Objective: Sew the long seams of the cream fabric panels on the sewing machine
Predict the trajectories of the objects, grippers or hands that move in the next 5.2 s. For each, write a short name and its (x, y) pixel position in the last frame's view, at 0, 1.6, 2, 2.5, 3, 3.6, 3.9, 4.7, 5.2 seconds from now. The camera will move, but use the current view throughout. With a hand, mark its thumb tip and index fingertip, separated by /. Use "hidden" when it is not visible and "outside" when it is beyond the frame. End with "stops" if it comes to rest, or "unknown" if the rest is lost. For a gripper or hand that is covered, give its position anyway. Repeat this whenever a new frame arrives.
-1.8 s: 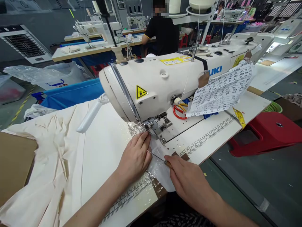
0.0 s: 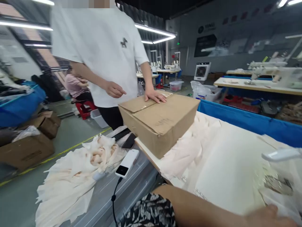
sheer white fabric piece: hidden outside outside outside outside outside outside (295, 195) (296, 193)

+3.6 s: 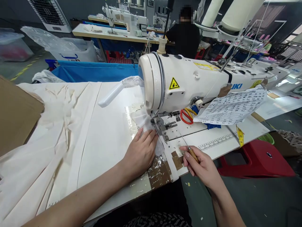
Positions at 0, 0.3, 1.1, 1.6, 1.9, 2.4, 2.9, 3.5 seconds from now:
sheer white fabric piece: (149, 129) (146, 125) (141, 118) (141, 116) stops
wooden-handled awl: (190, 150) (190, 150) (183, 154) (160, 149) (159, 149) (174, 141) (186, 135) (185, 140)
left hand: (154, 147)/(158, 136) (157, 148)/(159, 137) (156, 144)/(158, 133) (153, 140)/(155, 129) (153, 140)/(156, 130) (150, 136)/(154, 127) (141, 151)/(144, 139) (67, 211)/(76, 191)
right hand: (185, 151)/(179, 149) (185, 151)/(179, 149) (181, 154)/(176, 150) (158, 148)/(154, 141) (157, 148)/(153, 141) (157, 148)/(153, 137) (184, 138)/(181, 131) (188, 141)/(183, 137)

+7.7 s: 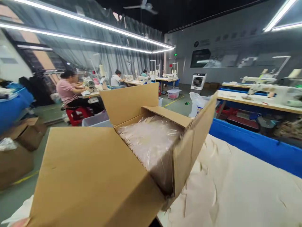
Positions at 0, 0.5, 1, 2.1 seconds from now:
brown cardboard box: hidden hidden (140, 123) (158, 118)

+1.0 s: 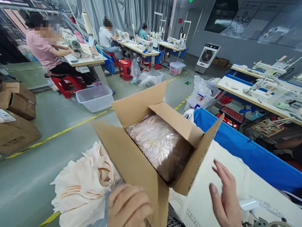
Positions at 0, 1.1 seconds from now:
brown cardboard box: (156, 151) (170, 144)
left hand: (140, 212)/(148, 213) (170, 127)/(164, 129)
right hand: (212, 181)/(217, 163) (198, 159)/(189, 150)

